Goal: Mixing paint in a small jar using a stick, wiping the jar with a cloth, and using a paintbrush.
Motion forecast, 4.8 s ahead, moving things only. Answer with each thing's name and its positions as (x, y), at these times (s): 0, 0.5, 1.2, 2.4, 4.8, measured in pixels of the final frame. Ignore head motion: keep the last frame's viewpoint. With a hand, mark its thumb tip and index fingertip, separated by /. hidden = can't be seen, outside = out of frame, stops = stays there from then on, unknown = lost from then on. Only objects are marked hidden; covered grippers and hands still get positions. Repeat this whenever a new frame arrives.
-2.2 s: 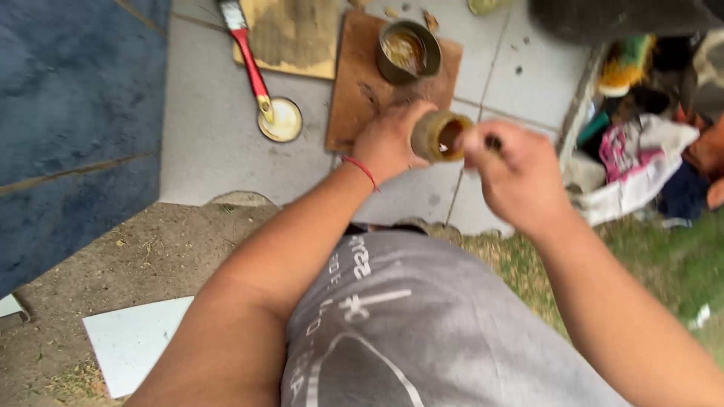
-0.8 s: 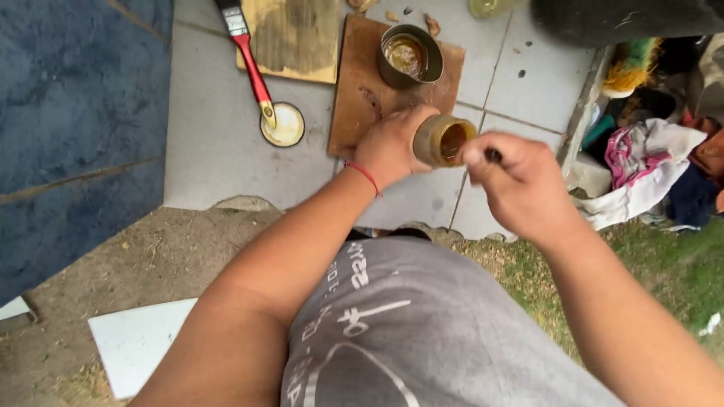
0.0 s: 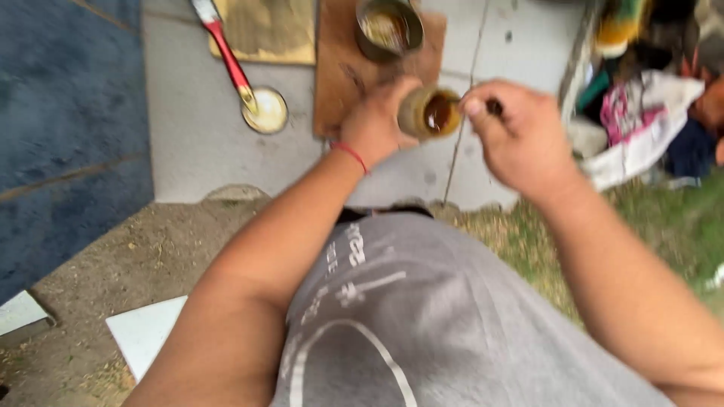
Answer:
small glass jar of brown paint: (430, 113) (432, 106) (427, 106) (429, 105) (511, 138)
left hand: (416, 142)/(420, 84) (416, 142)/(418, 84) (418, 139)/(418, 84) (420, 136)/(420, 81) (513, 176)/(522, 101)

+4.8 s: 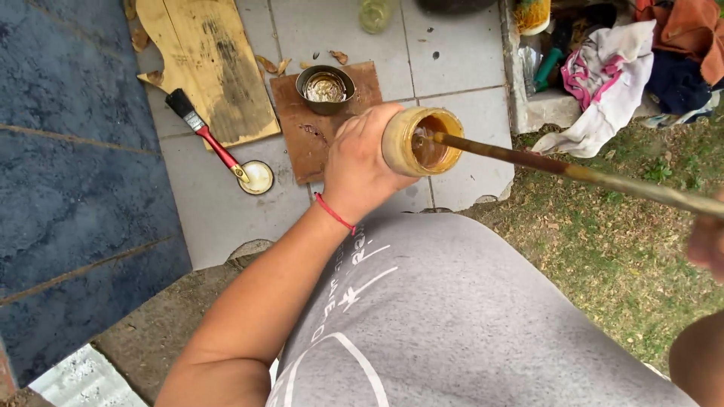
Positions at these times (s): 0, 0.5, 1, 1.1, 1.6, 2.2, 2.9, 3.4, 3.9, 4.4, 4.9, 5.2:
small glass jar of brown paint: (423, 141) (435, 148) (426, 145) (427, 144) (392, 143) (368, 139) stops
long dark stirring stick: hidden hidden (558, 173) (528, 176) (487, 165) (416, 142) (402, 137) (389, 136) (368, 140) (353, 151) (367, 152) (368, 154)
left hand: (429, 169)/(405, 114) (441, 176)/(416, 116) (431, 169)/(409, 116) (428, 170)/(407, 116) (404, 166)/(381, 117) (388, 167)/(355, 112) (400, 156)/(397, 119) (393, 142)/(393, 131) (384, 139)/(382, 137) (368, 144)/(367, 140) (385, 146)/(381, 140) (385, 147)/(381, 142)

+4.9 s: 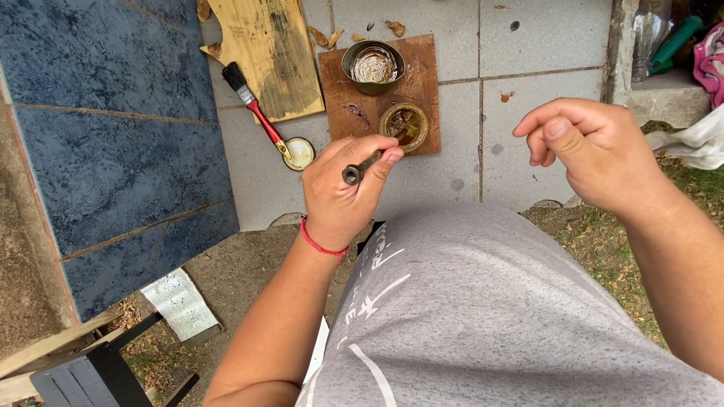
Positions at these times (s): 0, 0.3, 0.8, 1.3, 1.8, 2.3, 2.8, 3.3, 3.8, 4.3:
long dark stirring stick: (376, 157) (377, 159) (404, 160) (348, 178) (333, 162) (345, 189) (336, 186) (345, 181) (356, 204) (347, 200)
red-handled paintbrush: (257, 111) (257, 111) (257, 111) (257, 111) (257, 111) (257, 111) (259, 106) (407, 33) (455, 173) (469, 140)
left hand: (396, 152)/(393, 145) (396, 153)/(393, 147) (414, 158)/(421, 152) (363, 172)/(363, 166) (343, 160)/(349, 154) (356, 187)/(355, 184) (347, 188)/(343, 181) (355, 181)/(356, 174) (377, 193)/(377, 183) (358, 201)/(359, 191)
right hand: (542, 119)/(521, 135) (540, 131)/(523, 143) (498, 171)/(491, 142) (505, 91)/(503, 85) (520, 111)/(515, 105) (270, 117)/(248, 116) (268, 126)/(274, 126) (425, 67)/(436, 37) (468, 190)/(455, 163) (484, 155)/(468, 133)

